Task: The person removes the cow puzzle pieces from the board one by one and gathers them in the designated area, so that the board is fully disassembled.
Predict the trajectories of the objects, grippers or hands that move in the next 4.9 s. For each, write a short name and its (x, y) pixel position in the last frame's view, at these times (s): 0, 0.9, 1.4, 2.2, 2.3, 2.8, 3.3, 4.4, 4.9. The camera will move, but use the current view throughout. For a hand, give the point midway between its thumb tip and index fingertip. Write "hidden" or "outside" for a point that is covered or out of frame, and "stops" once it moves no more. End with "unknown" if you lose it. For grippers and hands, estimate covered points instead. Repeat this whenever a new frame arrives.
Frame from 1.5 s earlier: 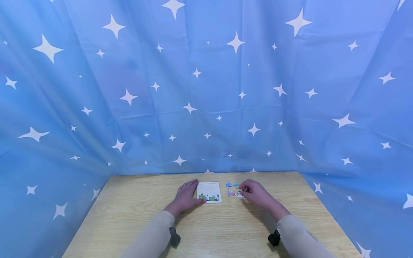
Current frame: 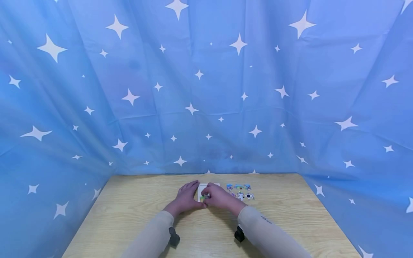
green corner puzzle piece: (203, 199) (203, 198) (203, 198) (204, 197) (204, 197) (206, 197) (210, 198) (228, 198) (231, 200)
right hand: (207, 199) (207, 200) (208, 199) (208, 200) (208, 200) (210, 198) (215, 199) (232, 200) (236, 202)

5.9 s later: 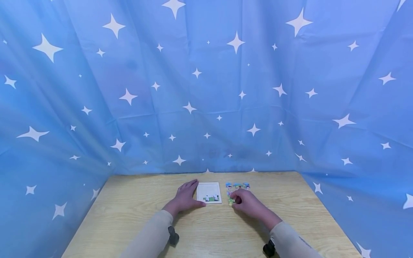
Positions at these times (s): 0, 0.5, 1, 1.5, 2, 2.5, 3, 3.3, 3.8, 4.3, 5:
right hand: (237, 204) (237, 204) (237, 204) (237, 204) (237, 204) (228, 196) (214, 197) (212, 197) stops

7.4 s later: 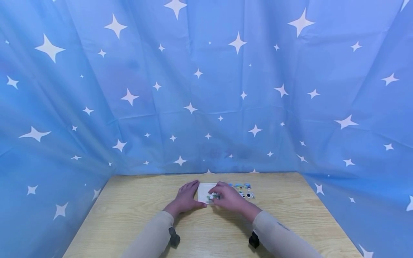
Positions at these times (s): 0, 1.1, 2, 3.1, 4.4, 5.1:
green and white edge puzzle piece: (212, 197) (229, 196) (241, 196) (244, 201) stops
right hand: (215, 197) (231, 197) (244, 198) (247, 204) stops

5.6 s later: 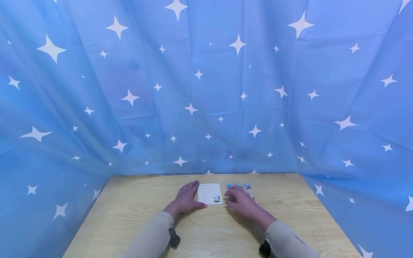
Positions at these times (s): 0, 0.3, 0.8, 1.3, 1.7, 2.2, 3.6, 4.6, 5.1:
cow-patterned corner puzzle piece: (217, 199) (217, 199) (217, 199) (218, 199) (217, 199) (217, 198) (218, 197) (226, 196) (232, 196)
right hand: (230, 201) (221, 199) (218, 201) (218, 202) (219, 202) (219, 202) (220, 199) (228, 198) (233, 199)

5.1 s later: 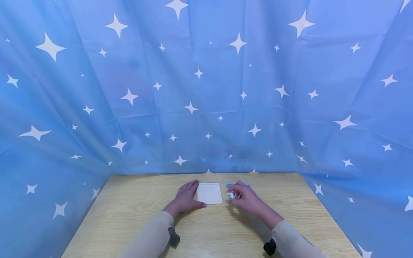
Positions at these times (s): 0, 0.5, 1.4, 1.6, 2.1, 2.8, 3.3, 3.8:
cow-patterned corner puzzle piece: (232, 195) (236, 196) (242, 198) (244, 199) (248, 199) (252, 202) stops
right hand: (233, 198) (238, 198) (246, 200) (248, 200) (251, 202) (255, 205) stops

